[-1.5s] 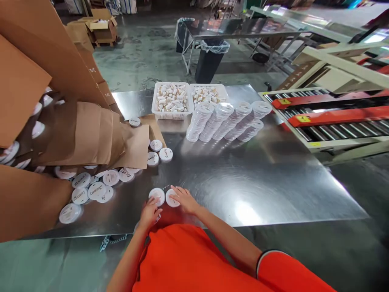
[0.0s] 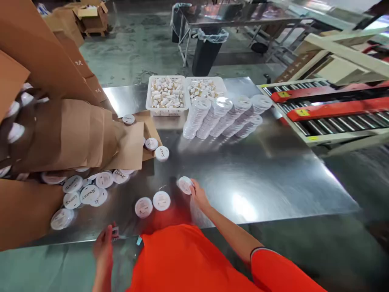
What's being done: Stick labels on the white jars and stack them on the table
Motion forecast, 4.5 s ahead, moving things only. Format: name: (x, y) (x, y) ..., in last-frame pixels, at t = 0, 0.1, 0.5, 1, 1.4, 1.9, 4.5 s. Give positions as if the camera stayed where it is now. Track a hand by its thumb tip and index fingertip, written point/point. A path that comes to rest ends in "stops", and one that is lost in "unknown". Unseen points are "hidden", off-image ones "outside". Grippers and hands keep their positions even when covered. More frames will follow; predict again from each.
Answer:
white round jar: (185, 185) (186, 188) (186, 193) (174, 198) stops
white round jar: (162, 153) (162, 153) (162, 153) (162, 153) (160, 154) (185, 172) (193, 195)
white round jar: (151, 144) (151, 144) (151, 144) (151, 144) (151, 144) (151, 144) (208, 192)
strip of barcode labels: (115, 233) (114, 235) (119, 237) (133, 235) (126, 239) (130, 234) hidden
left hand: (111, 224)/(114, 227) (110, 225)/(113, 229) (115, 229)/(118, 230) (133, 223)/(134, 224) (125, 228)/(125, 228) (131, 224)/(129, 228) unknown
right hand: (189, 188)/(187, 181) (194, 186)/(191, 183) (191, 203)/(181, 189) (173, 198)/(172, 181) (163, 162)/(158, 151) (192, 171)/(193, 171) (211, 201)/(203, 179)

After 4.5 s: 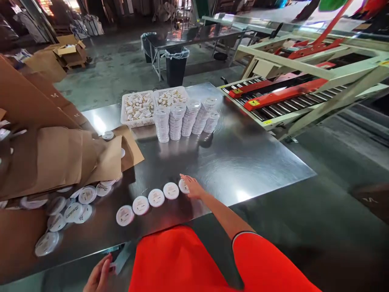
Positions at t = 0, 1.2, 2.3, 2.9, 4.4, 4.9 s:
strip of barcode labels: hidden (173, 221) (164, 232) (164, 233) (168, 228) (168, 230)
right hand: (189, 194)/(180, 175) (173, 218)/(175, 218) (191, 186)/(191, 189) (191, 186)/(191, 188) (168, 222)/(166, 221) (168, 207)/(168, 210)

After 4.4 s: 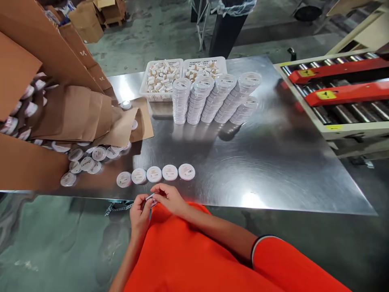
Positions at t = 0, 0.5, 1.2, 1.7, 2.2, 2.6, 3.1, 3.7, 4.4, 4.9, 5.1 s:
strip of barcode labels: (151, 200) (152, 202) (145, 201) (145, 200) (141, 200) (138, 198) (135, 200) (121, 205) (123, 202) (117, 202) (115, 198)
left hand: (151, 198)/(150, 200) (149, 196)/(145, 210) (142, 197)/(143, 207) (142, 196)/(142, 207) (138, 195)/(137, 208) (137, 198)/(138, 195) (131, 195)/(131, 206) (117, 201)/(123, 208) (119, 198)/(124, 206) (113, 198)/(118, 205) (110, 195)/(116, 202)
right hand: (153, 196)/(152, 194) (159, 184)/(160, 186) (176, 173)/(175, 176) (172, 172)/(177, 173) (169, 174)/(168, 172) (138, 198)/(139, 193) (138, 188)/(139, 191) (161, 174)/(160, 176) (156, 173)/(162, 174) (161, 171)/(163, 169) (138, 182)/(137, 180)

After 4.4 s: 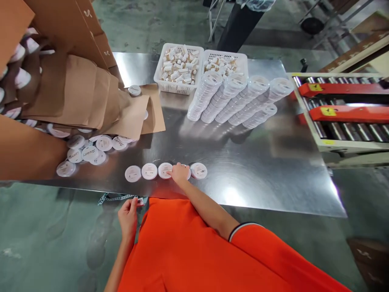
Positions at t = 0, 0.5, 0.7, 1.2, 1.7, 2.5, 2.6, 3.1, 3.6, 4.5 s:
strip of barcode labels: (140, 201) (134, 202) (134, 199) (133, 196) (127, 198) (119, 193) (118, 193) (119, 195) (120, 195) (122, 193)
left hand: (136, 198)/(139, 206) (131, 199)/(135, 205) (130, 195)/(134, 202) (133, 196)/(134, 199) (125, 194)/(121, 205) (116, 190)/(119, 198) (116, 190)/(119, 197) (116, 191)/(118, 199) (117, 191)/(121, 198) (122, 193)/(124, 197)
right hand: (168, 171)/(173, 171) (174, 169)/(174, 167) (154, 180)/(152, 177) (135, 195)/(136, 192) (151, 175)/(150, 177) (155, 171)/(155, 174) (155, 171)/(155, 173) (152, 170)/(155, 172) (158, 168)/(159, 166) (123, 192)/(126, 193)

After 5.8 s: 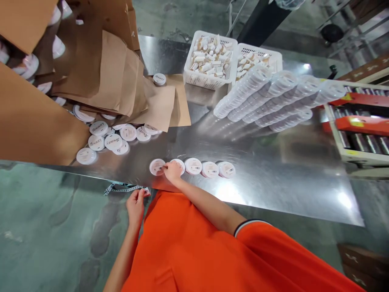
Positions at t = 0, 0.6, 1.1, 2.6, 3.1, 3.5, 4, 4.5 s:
white round jar: (157, 167) (157, 167) (157, 167) (201, 165) (201, 165) (201, 165) hidden hidden
white round jar: (193, 166) (193, 166) (193, 166) (193, 166) (206, 168) (214, 167) (188, 163) (191, 164)
strip of barcode labels: (146, 191) (147, 194) (146, 198) hidden hidden hidden (178, 193) (185, 186)
right hand: (163, 167)/(164, 167) (165, 165)/(167, 164) (157, 176)/(156, 162) (202, 168)/(208, 154) (217, 177)/(221, 168) (223, 177)/(229, 169) (203, 175)/(206, 164) (200, 178)/(209, 162)

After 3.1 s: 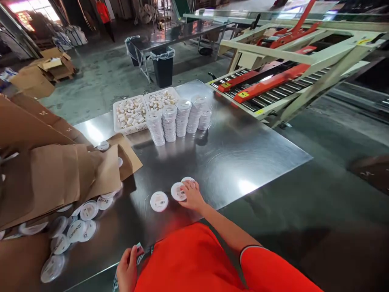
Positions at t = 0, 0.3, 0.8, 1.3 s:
white round jar: (179, 191) (186, 186) (160, 199) (165, 197)
strip of barcode labels: hidden hidden (141, 250) (147, 236)
right hand: (181, 201)/(179, 189) (189, 195)/(189, 184) (164, 210)/(161, 197) (164, 213)/(163, 194)

